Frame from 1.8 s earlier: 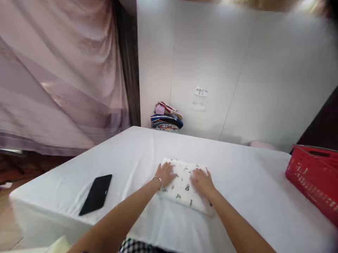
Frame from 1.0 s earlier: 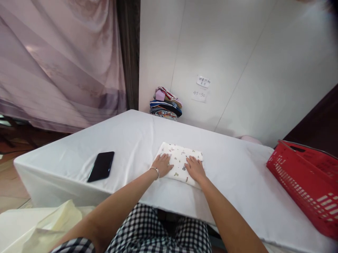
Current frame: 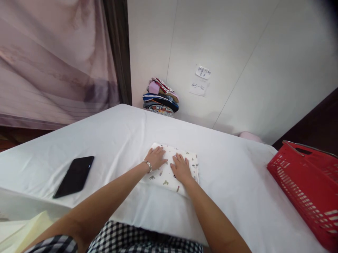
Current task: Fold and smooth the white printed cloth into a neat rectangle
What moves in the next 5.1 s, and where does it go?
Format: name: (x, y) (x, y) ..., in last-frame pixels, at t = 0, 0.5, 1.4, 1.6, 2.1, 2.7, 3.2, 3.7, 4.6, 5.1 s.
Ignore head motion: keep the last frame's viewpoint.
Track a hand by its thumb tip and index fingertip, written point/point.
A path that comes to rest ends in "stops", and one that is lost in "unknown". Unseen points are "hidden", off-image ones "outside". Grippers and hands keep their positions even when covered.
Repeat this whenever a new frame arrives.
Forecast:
left hand: (167, 161)/(166, 153) (162, 161)/(162, 152) (154, 153)/(148, 150) (155, 152)/(148, 150) (156, 149)/(149, 152) (157, 148)/(150, 147) (168, 158)/(165, 150) (167, 157)/(165, 149) (159, 149)/(159, 150) (155, 151)/(153, 153)
right hand: (172, 165)/(173, 157) (179, 185)/(176, 176) (195, 160)/(196, 161) (194, 159)/(196, 161) (194, 156)/(196, 161) (196, 155)/(195, 160) (176, 159)/(178, 148) (184, 156)/(187, 149) (196, 182)/(197, 174) (198, 171)/(197, 165)

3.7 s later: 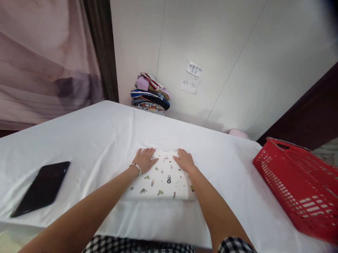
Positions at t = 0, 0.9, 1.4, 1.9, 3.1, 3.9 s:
white printed folded cloth: (160, 174) (161, 173) (160, 173) (161, 177) (167, 173) (167, 173)
left hand: (157, 159)/(155, 150) (149, 150)/(149, 152) (144, 152)/(142, 155) (139, 162)/(135, 163) (159, 163)/(160, 155) (158, 161)/(160, 154)
right hand: (175, 156)/(178, 149) (187, 183)/(188, 174) (189, 171)/(188, 165) (183, 184)/(189, 173) (135, 211)/(139, 188) (147, 211)/(139, 203)

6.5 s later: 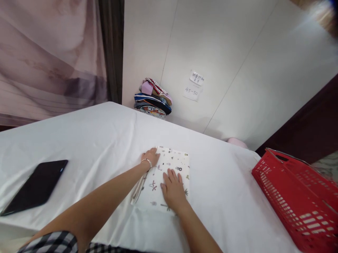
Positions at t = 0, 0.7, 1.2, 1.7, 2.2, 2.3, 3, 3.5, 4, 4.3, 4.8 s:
right hand: (163, 183)/(164, 173) (168, 160)/(170, 153) (169, 160)/(171, 154) (168, 155)/(172, 149) (168, 158)/(171, 152) (167, 161)/(170, 154) (142, 219)/(145, 194) (144, 222)/(143, 199) (144, 224)/(142, 200) (140, 230)/(141, 204) (147, 220)/(150, 193)

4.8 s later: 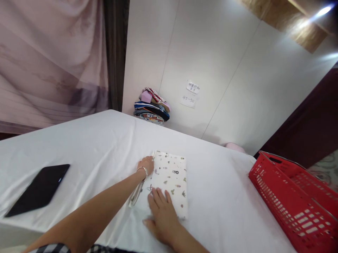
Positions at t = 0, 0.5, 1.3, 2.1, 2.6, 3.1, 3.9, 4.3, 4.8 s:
left hand: (152, 162)/(153, 159) (153, 162)/(153, 159) (154, 160)/(152, 157) (155, 163)/(152, 158) (152, 170)/(151, 163) stops
right hand: (145, 222)/(149, 195) (137, 234)/(139, 204) (138, 224)/(140, 198) (148, 197)/(149, 182) (155, 199)/(153, 187) (158, 192)/(158, 180) (160, 189)/(158, 179) (151, 200)/(149, 188) (151, 201)/(150, 188)

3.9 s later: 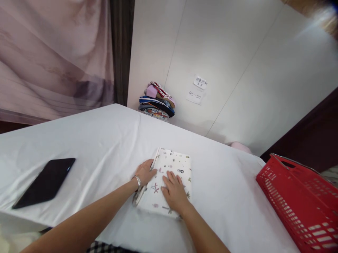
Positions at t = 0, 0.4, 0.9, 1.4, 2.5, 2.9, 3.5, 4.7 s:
left hand: (155, 169)/(155, 161) (155, 169)/(155, 161) (154, 169)/(154, 161) (154, 169)/(155, 161) (154, 169)/(155, 161) (159, 163)/(156, 158) (164, 163)/(164, 153) (161, 154)/(159, 150)
right hand: (164, 188)/(162, 178) (155, 200)/(153, 186) (155, 200)/(154, 187) (157, 195)/(155, 184) (164, 187)/(165, 175) (162, 192)/(162, 179) (166, 178)/(166, 168) unknown

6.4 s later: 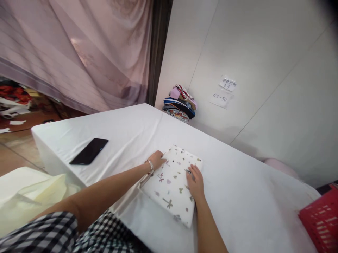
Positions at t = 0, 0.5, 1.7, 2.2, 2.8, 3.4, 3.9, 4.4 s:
left hand: (166, 160)/(164, 160) (160, 165)/(159, 164) (154, 173)/(151, 174) (162, 161)/(160, 162) (167, 154)/(167, 156) (169, 152)/(168, 154) (170, 145)/(170, 148) (164, 158)/(162, 160)
right hand: (189, 173)/(189, 168) (193, 174)/(194, 168) (190, 186)/(195, 178) (190, 187)/(193, 180) (192, 185)/(194, 180) stops

